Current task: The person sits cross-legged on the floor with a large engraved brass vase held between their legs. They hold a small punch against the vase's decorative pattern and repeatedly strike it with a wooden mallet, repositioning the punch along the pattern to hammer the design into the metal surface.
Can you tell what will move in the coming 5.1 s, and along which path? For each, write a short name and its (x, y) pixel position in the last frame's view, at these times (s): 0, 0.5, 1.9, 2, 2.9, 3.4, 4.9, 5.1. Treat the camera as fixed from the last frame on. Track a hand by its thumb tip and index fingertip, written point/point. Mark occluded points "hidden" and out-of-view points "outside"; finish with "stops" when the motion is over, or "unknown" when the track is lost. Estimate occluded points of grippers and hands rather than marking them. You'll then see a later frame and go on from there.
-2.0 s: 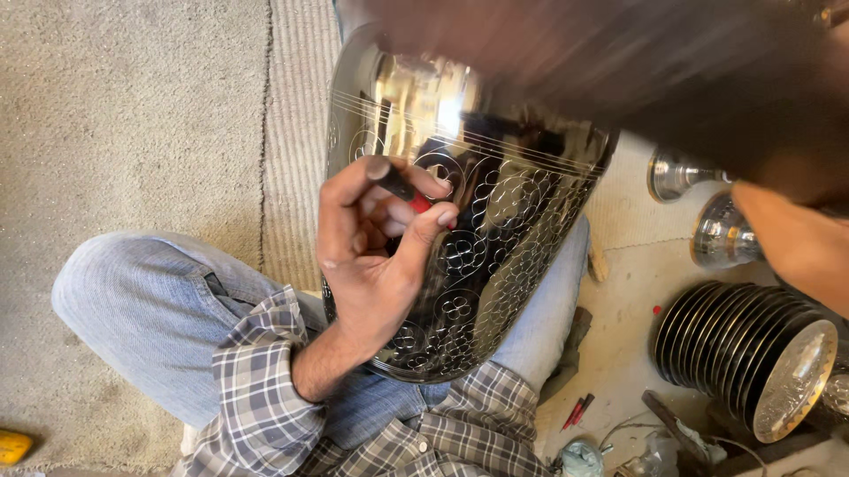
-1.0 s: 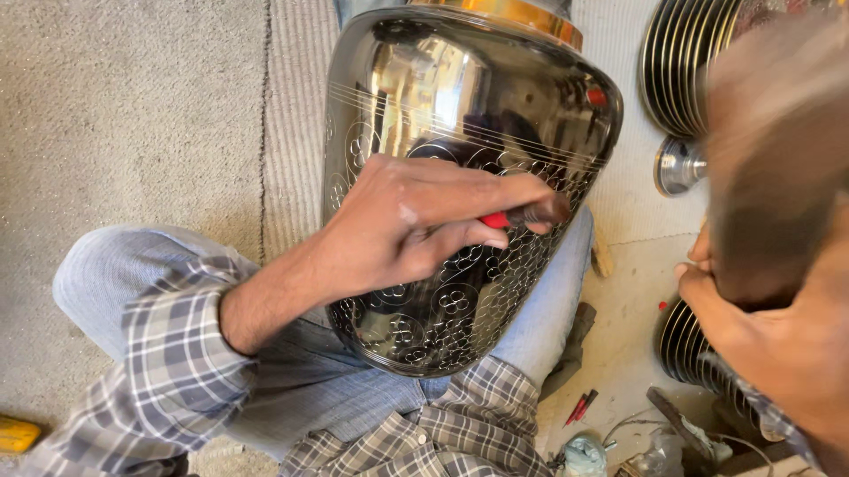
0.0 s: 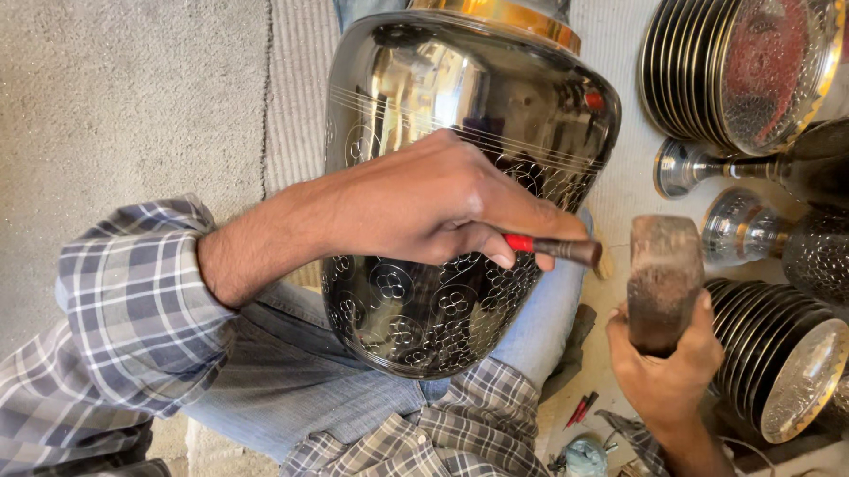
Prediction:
small metal punch with red band: (547, 246) (540, 263) (544, 233) (553, 249) (546, 227) (475, 196) (513, 221) (540, 252)
dark wooden stick mallet: (662, 281) (728, 321) (764, 232) (696, 283) (655, 279) (801, 222) (627, 230) (657, 275)
left hand: (523, 266)/(585, 231) (489, 248)/(566, 237) (504, 231)/(559, 218) (509, 241)/(576, 231) (501, 226)/(574, 220) (472, 217)/(483, 162) (490, 237)/(536, 197) (468, 237)/(553, 227)
right hand: (622, 314)/(712, 294) (631, 300)/(692, 280) (661, 284)/(736, 239) (638, 297)/(691, 260) (601, 314)/(698, 283) (678, 256)/(762, 202) (685, 287)/(705, 253) (657, 298)/(682, 273)

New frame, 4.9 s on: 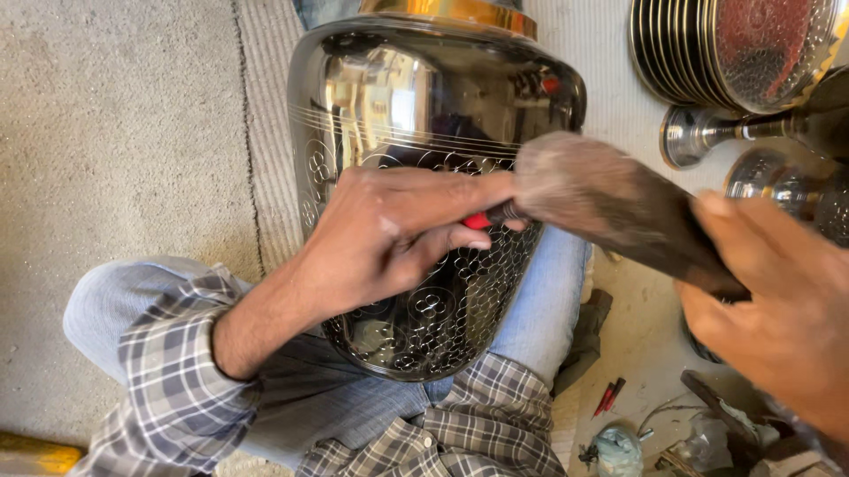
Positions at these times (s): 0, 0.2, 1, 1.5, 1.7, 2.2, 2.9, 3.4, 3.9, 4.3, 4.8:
small metal punch with red band: (494, 215) (526, 243) (456, 193) (392, 190) (451, 198) (487, 226) (513, 283) (525, 270) (518, 293) (514, 280) (453, 222)
dark wooden stick mallet: (626, 209) (661, 255) (598, 159) (651, 288) (643, 282) (754, 350) (673, 309) (658, 300) (742, 408) (664, 306) (678, 168)
left hand: (475, 233)/(512, 189) (454, 235)/(535, 217) (461, 212)/(465, 155) (414, 217)/(395, 157) (453, 233)/(461, 168) (471, 250)/(508, 211) (484, 292)/(548, 272) (496, 283)/(565, 261) (488, 303)/(564, 291) (479, 281)/(550, 266) (446, 229)/(459, 191)
right hand: (694, 264)/(711, 226) (665, 277)/(687, 250) (696, 221)/(698, 139) (567, 305)/(599, 289) (569, 324)/(609, 293) (652, 341)/(813, 335) (596, 327)/(664, 311) (593, 324)/(681, 304) (632, 338)/(753, 365) (613, 313)/(692, 322) (658, 268)/(690, 178)

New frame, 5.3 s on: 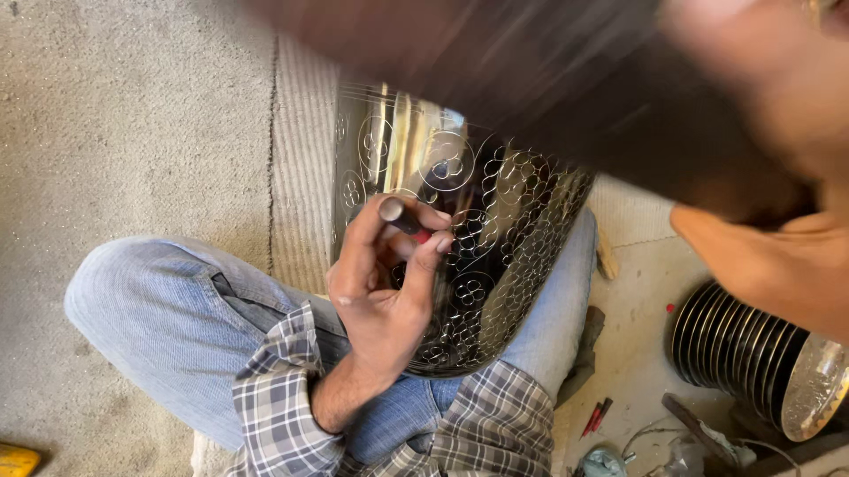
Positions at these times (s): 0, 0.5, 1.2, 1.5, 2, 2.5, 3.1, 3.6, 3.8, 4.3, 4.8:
small metal punch with red band: (410, 224) (436, 198) (535, 262) (536, 282) (549, 278) (538, 300) (493, 226) (412, 226) (401, 231) (472, 203) (426, 205)
dark wooden stick mallet: (570, 86) (617, 118) (679, 326) (656, 328) (669, 318) (686, 389) (607, 202) (566, 67) (462, 119) (641, 72) (520, 125)
left hand: (438, 234)/(411, 206) (454, 218)/(433, 167) (512, 278)/(569, 243) (501, 283)/(563, 266) (517, 283)/(594, 272) (499, 283)/(583, 293) (462, 230)/(505, 199) (439, 236)/(420, 203) (438, 242)/(407, 212) (477, 233)/(479, 172) (447, 223)/(433, 192)
right hand: (662, 184)/(572, 85) (668, 222)/(677, 121) (652, 337)/(677, 331) (635, 330)/(684, 324) (618, 333)/(704, 333) (621, 357)/(673, 343) (665, 259)/(685, 175) (667, 179)/(593, 113) (691, 171)/(535, 139) (706, 168)/(688, 126) (664, 155)/(566, 74)

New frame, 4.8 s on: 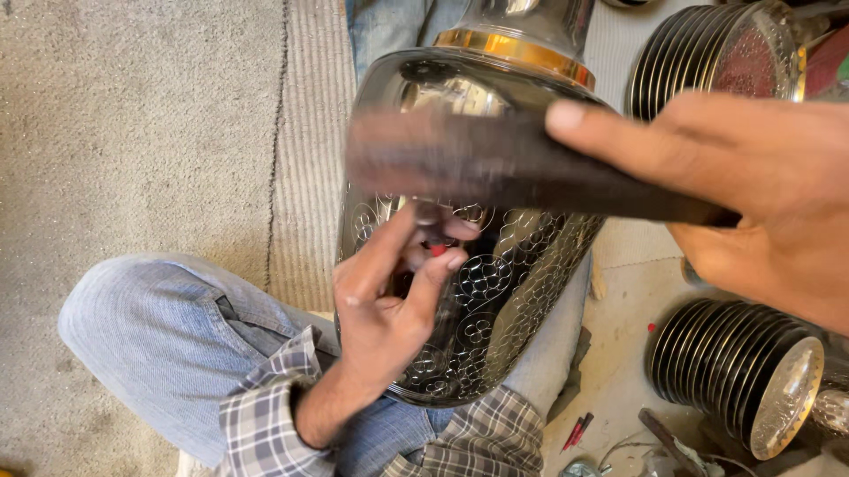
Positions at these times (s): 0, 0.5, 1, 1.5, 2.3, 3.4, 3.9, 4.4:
small metal punch with red band: (432, 233) (397, 250) (391, 251) (452, 237) (518, 248) (475, 220) (420, 224) (411, 230)
dark wooden stick mallet: (531, 162) (448, 148) (389, 90) (583, 195) (637, 263) (665, 156) (537, 160) (518, 164)
left hand: (452, 251)/(441, 221) (435, 261)/(390, 234) (431, 256)/(372, 231) (470, 260)/(468, 215) (504, 265)/(545, 233) (473, 242)/(487, 186) (448, 240)/(420, 201) (442, 238)/(400, 202)
right hand: (667, 200)/(582, 121) (709, 184)/(538, 127) (672, 194)/(533, 101) (703, 241)/(629, 143) (663, 318)/(702, 256) (673, 250)/(685, 154) (697, 168)/(567, 95) (666, 164)/(542, 90)

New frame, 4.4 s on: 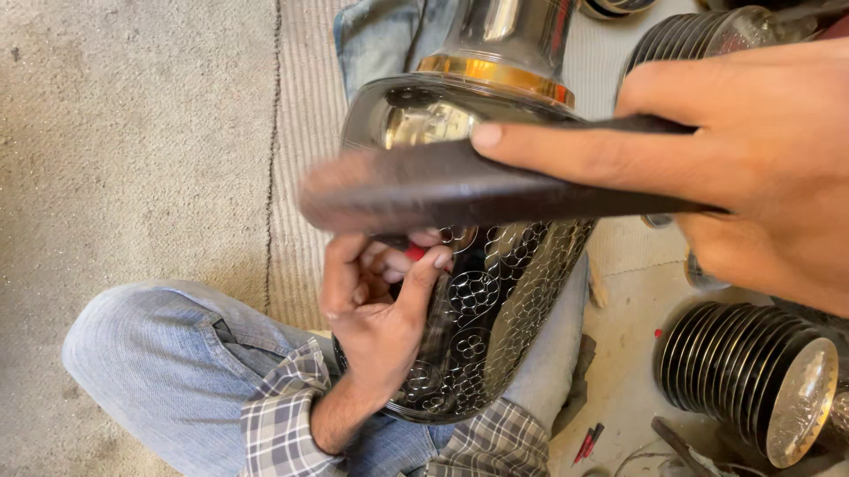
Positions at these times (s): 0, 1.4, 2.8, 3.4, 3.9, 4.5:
small metal punch with red band: (405, 246) (522, 255) (460, 230) (493, 244) (556, 282) (521, 250)
dark wooden stick mallet: (504, 179) (752, 228) (633, 117) (716, 175) (757, 346) (750, 249)
left hand: (436, 253)/(392, 220) (478, 253)/(538, 232) (471, 253)/(468, 204) (479, 266)/(502, 219) (513, 278)/(584, 268) (470, 257)/(539, 237)
right hand: (650, 173)/(521, 108) (662, 280)/(736, 226) (700, 207)/(670, 88) (684, 267)/(691, 204) (655, 324)/(777, 302) (658, 295)/(710, 266)

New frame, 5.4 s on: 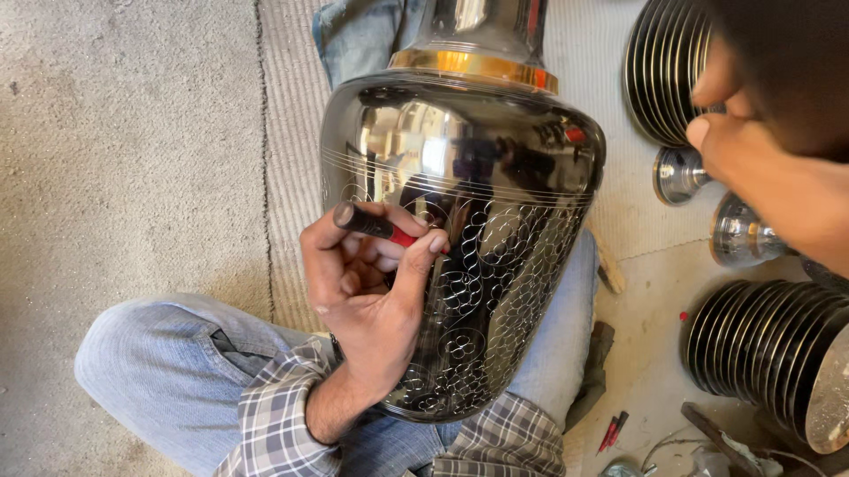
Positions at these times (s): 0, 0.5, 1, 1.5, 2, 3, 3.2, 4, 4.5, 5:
small metal punch with red band: (381, 228) (454, 218) (507, 249) (553, 268) (551, 273) (468, 224) (487, 226) (102, 320) (154, 290) (159, 257)
dark wooden stick mallet: (793, 66) (586, 104) (627, 230) (718, 276) (652, 281) (602, 196) (600, 194) (573, 247) (577, 233) (600, 238)
left hand: (430, 238)/(366, 208) (469, 246)/(461, 190) (474, 262)/(521, 219) (480, 263)/(566, 248) (479, 258)/(565, 248) (481, 244)/(482, 187) (485, 251)/(506, 198) (103, 300)/(87, 297) (118, 289)/(142, 272) (125, 256)/(145, 244)
right hand: (687, 159)/(620, 56) (708, 195)/(648, 91) (684, 275)/(723, 199) (649, 312)/(766, 264) (646, 304)/(714, 273) (692, 232)/(702, 184) (678, 241)/(705, 145) (536, 303)/(553, 287) (522, 287)/(542, 276) (536, 286)/(558, 274)

